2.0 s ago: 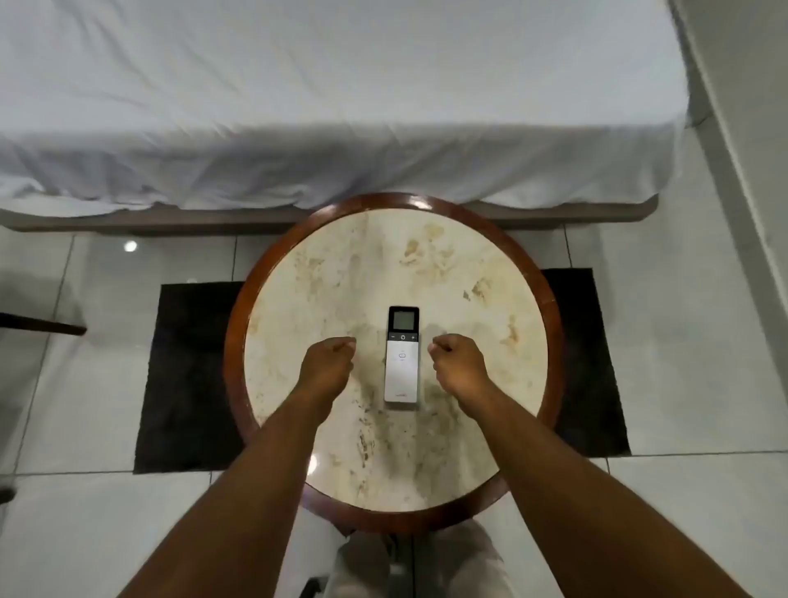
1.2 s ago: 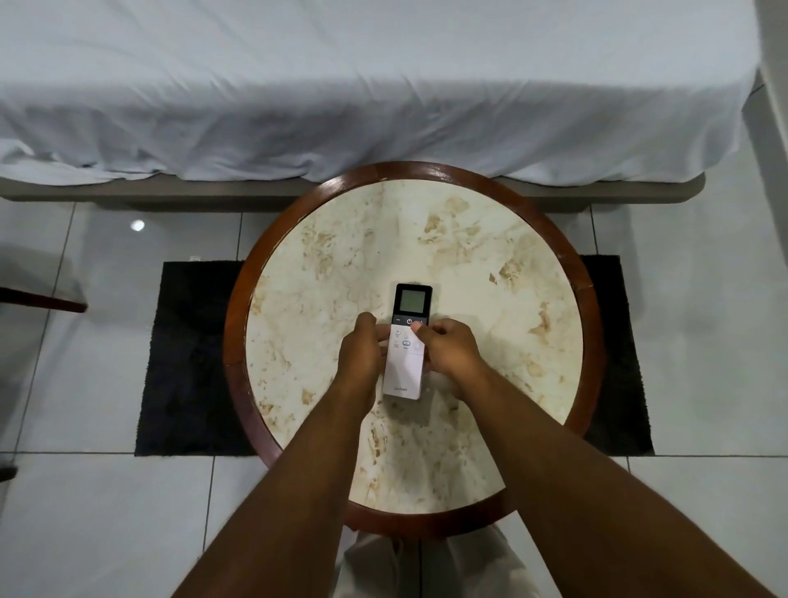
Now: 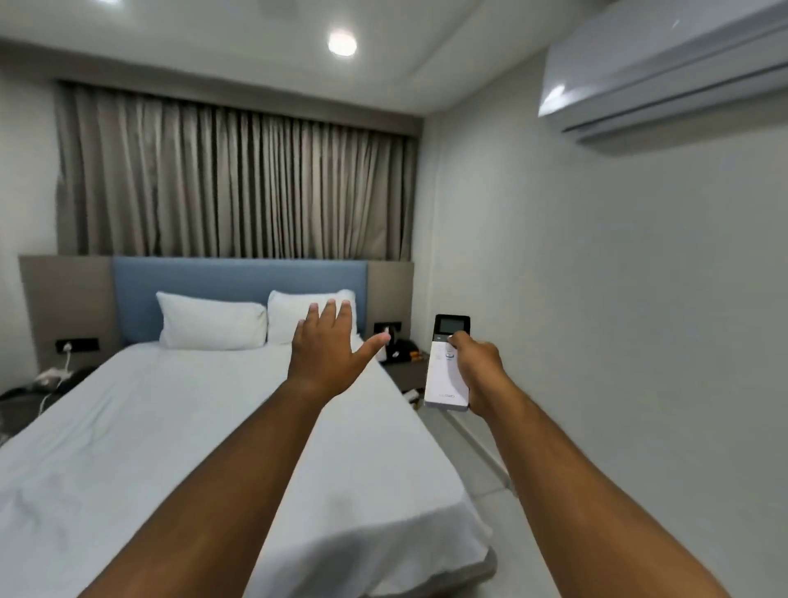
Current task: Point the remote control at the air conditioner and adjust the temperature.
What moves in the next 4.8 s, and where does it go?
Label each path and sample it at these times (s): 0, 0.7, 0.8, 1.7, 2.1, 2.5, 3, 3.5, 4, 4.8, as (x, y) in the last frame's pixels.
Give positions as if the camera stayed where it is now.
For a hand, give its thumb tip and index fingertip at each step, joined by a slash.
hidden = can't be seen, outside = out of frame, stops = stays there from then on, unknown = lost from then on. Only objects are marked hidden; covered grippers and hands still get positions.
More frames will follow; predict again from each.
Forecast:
white and black remote control: (448, 361) (670, 192) (711, 184) (745, 182) (755, 177) (778, 176) (777, 176) (774, 183) (765, 186) (754, 176)
left hand: (383, 334)/(342, 300) (562, 181)/(504, 112) (589, 183)/(529, 111) (610, 185)/(551, 112) (622, 177)/(560, 102) (638, 176)/(571, 93) (636, 181)/(568, 90) (629, 184)/(563, 98) (622, 183)/(559, 98) (621, 182)/(557, 103)
right hand: (452, 343)/(449, 353) (681, 165)/(666, 185) (711, 157)/(692, 180) (749, 154)/(747, 171) (759, 150)/(758, 166) (776, 146)/(774, 163) (776, 144)/(773, 161) (774, 150)/(772, 168) (763, 151)/(756, 169) (753, 142)/(739, 158)

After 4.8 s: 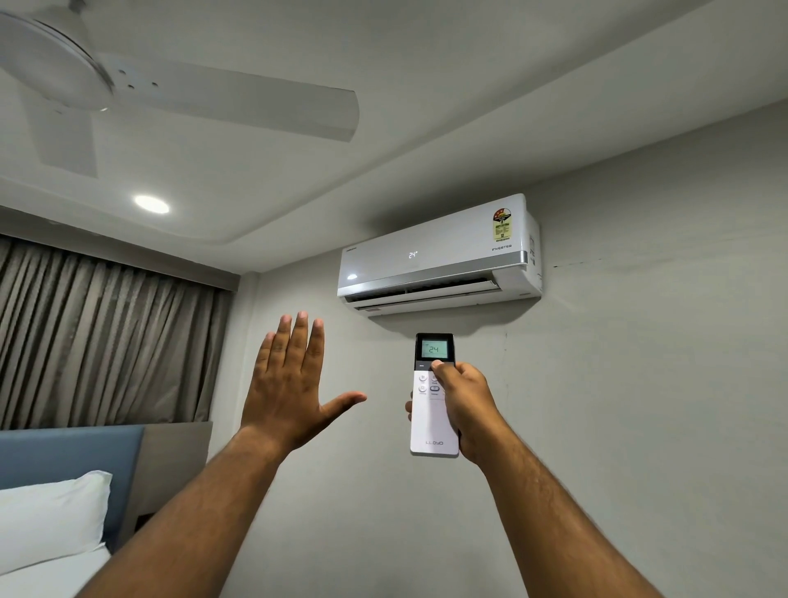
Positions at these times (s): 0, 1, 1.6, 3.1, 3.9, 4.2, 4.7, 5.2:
right hand: (434, 367)/(430, 376) (434, 386)/(426, 384) (429, 386)/(421, 384) (431, 379)/(423, 376) stops

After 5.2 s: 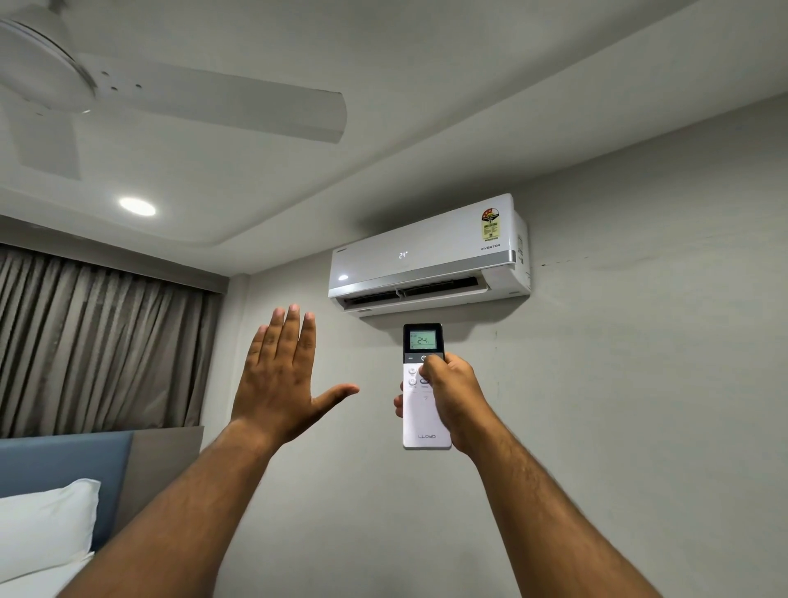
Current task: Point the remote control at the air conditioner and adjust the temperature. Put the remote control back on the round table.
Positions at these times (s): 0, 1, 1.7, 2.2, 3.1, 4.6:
white and black remote control: (425, 386) (424, 386) (412, 386) (314, 409) outside hidden
left hand: (352, 385)/(303, 316) (347, 388)/(298, 321) (335, 387)/(285, 325) (241, 367)/(248, 392) outside unknown
right hand: (425, 376)/(415, 371) (424, 377)/(416, 372) (414, 375)/(412, 374) (328, 393)/(321, 395) outside unknown

